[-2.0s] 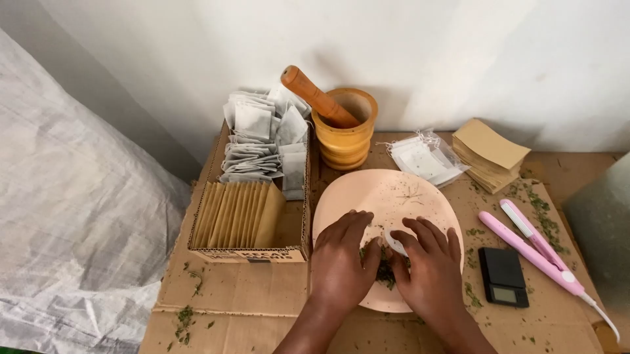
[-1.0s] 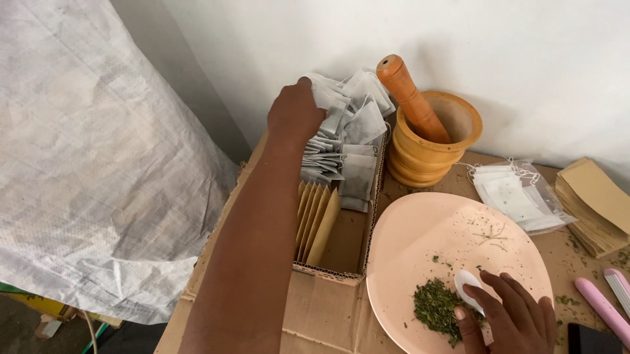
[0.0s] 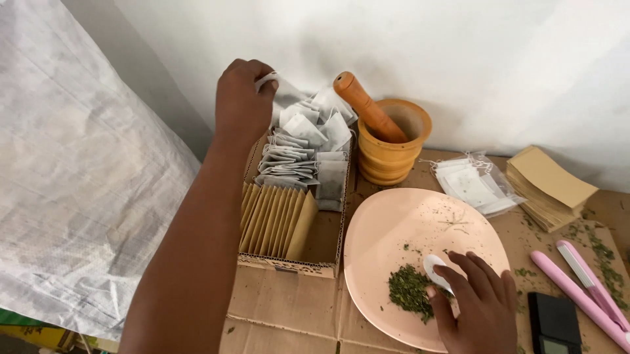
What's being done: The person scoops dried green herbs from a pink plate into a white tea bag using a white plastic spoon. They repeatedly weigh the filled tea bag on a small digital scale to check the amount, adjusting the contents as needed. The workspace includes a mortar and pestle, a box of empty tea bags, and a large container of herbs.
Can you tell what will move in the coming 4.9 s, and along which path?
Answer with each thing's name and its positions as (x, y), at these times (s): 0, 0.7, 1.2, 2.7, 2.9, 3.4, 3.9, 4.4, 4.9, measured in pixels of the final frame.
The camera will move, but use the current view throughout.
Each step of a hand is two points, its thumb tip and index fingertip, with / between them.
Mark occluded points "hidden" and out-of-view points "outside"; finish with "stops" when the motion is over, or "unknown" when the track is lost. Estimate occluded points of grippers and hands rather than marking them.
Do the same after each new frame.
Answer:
white filled tea bag: (280, 88) (418, 291) (430, 302) (418, 284) (422, 287) (419, 284) (422, 288) (420, 285) (417, 285)
left hand: (270, 82)/(274, 78) (400, 279)/(424, 247) (433, 310)/(428, 273) (402, 279)/(405, 281) (405, 280)/(410, 283) (402, 279)/(405, 281) (403, 283)/(409, 285) (400, 279)/(406, 280) (405, 280)/(407, 279)
right hand: (432, 286)/(437, 271) (453, 306)/(467, 274) (449, 304)/(451, 289) (452, 276)/(456, 265) (454, 278)/(457, 267) (464, 279)/(466, 267) (471, 284)/(470, 274) (448, 288)/(446, 277) (451, 285)/(448, 275)

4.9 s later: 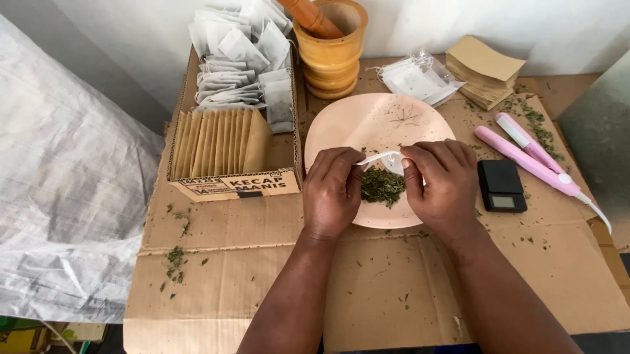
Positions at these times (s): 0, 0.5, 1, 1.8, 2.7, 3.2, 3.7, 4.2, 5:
left hand: (362, 159)/(363, 157) (353, 158)/(357, 155) (362, 160)/(364, 153) (353, 162)/(355, 153) stops
right hand: (406, 156)/(401, 148) (411, 154)/(405, 143) (426, 156)/(423, 144) (423, 158)/(418, 145) (421, 159)/(418, 146) (532, 176)/(530, 162) (525, 212)/(519, 197) (533, 213)/(524, 194) (531, 213)/(524, 193)

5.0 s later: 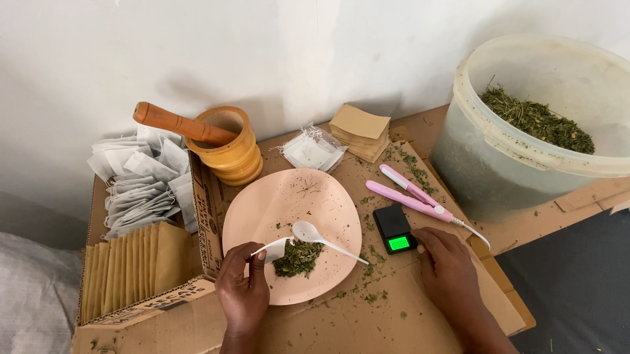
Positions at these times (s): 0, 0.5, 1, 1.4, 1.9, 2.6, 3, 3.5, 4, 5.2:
white filled tea bag: (273, 249) (273, 250) (273, 249) (273, 249) (276, 250) (284, 254) (362, 213) (391, 210) stops
right hand: (422, 248)/(414, 231) (422, 247)/(414, 230) (421, 248)/(412, 231) (422, 247)/(413, 230) (414, 246)/(410, 227) (295, 247)/(288, 231) (376, 208)/(369, 191) (404, 204)/(401, 190) (414, 209)/(411, 191) (427, 208)/(430, 194)

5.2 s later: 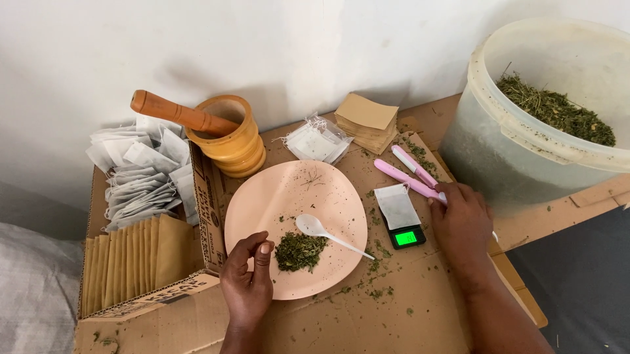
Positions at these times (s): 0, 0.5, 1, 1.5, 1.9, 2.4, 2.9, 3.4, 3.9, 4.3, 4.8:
white filled tea bag: (397, 206) (397, 206) (397, 206) (397, 207) (398, 206) (309, 226) (262, 243) (263, 236) (263, 235) (263, 234) (268, 236)
white plastic spoon: (329, 235) (329, 235) (329, 235) (329, 235) (329, 235) (329, 235) (329, 235) (329, 235) (331, 231) (326, 218) (294, 227)
pink hair straightener: (418, 179) (419, 179) (419, 179) (392, 184) stops
left hand: (265, 246)/(267, 235) (266, 246)/(267, 235) (266, 245)/(267, 234) (267, 245)/(268, 234) (266, 245)/(268, 234) (276, 250)/(260, 224) (269, 243)/(255, 230) (255, 239)/(254, 233) stops
right hand: (435, 202)/(438, 188) (440, 205)/(439, 191) (436, 202)/(432, 187) (399, 187)/(385, 184) (403, 184)/(388, 183) (318, 208)/(302, 196) (264, 233)/(250, 225) (321, 229)/(317, 212) (344, 236)/(347, 231) (339, 225)/(342, 218) (318, 225)/(315, 225)

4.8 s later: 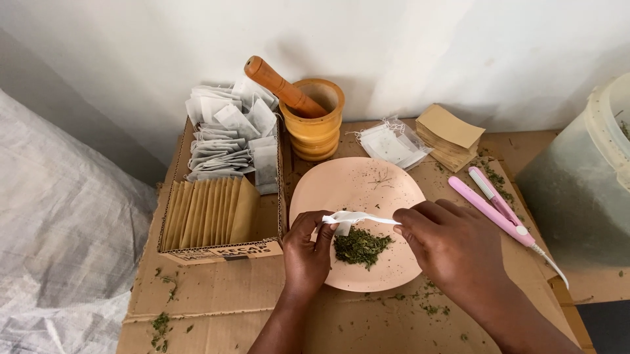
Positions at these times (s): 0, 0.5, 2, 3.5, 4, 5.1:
white filled tea bag: (342, 221) (347, 232) (354, 215) (354, 214) (354, 214) (337, 207)
white plastic spoon: (379, 219) (379, 227) (394, 213) (395, 213) (395, 214) (406, 222)
left hand: (332, 222)/(333, 214) (339, 225)/(342, 218) (336, 224)/(332, 200) (330, 225)/(330, 208) (337, 227)/(332, 208) (326, 223)/(316, 203)
right hand: (402, 223)/(400, 223) (392, 237)/(385, 219) (410, 213)/(405, 206) (426, 201)/(421, 202) (426, 202)/(421, 204) (440, 213)/(435, 212)

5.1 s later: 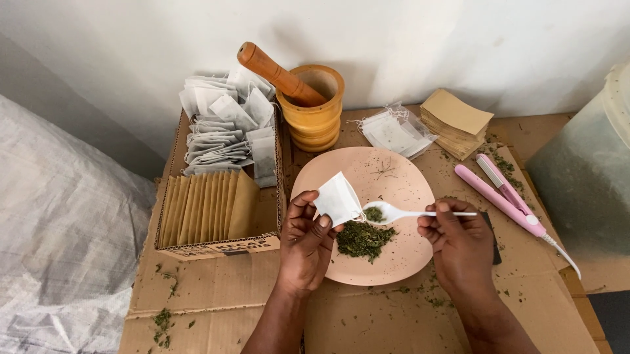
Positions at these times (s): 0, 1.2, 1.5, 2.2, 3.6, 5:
white filled tea bag: (337, 200) (336, 198) (342, 200) (355, 210) (407, 255) (353, 225)
white plastic spoon: (409, 213) (382, 224) (368, 219) stops
left hand: (325, 217)/(315, 196) (333, 220)/(319, 187) (337, 221)/(326, 190) (345, 219)/(359, 211) (392, 266)/(390, 235) (344, 227)/(345, 223)
right hand: (445, 204)/(440, 203) (402, 231)/(406, 232) (369, 233)/(368, 215) (365, 201)/(357, 199) (416, 238)/(412, 252) (501, 234)/(476, 225)

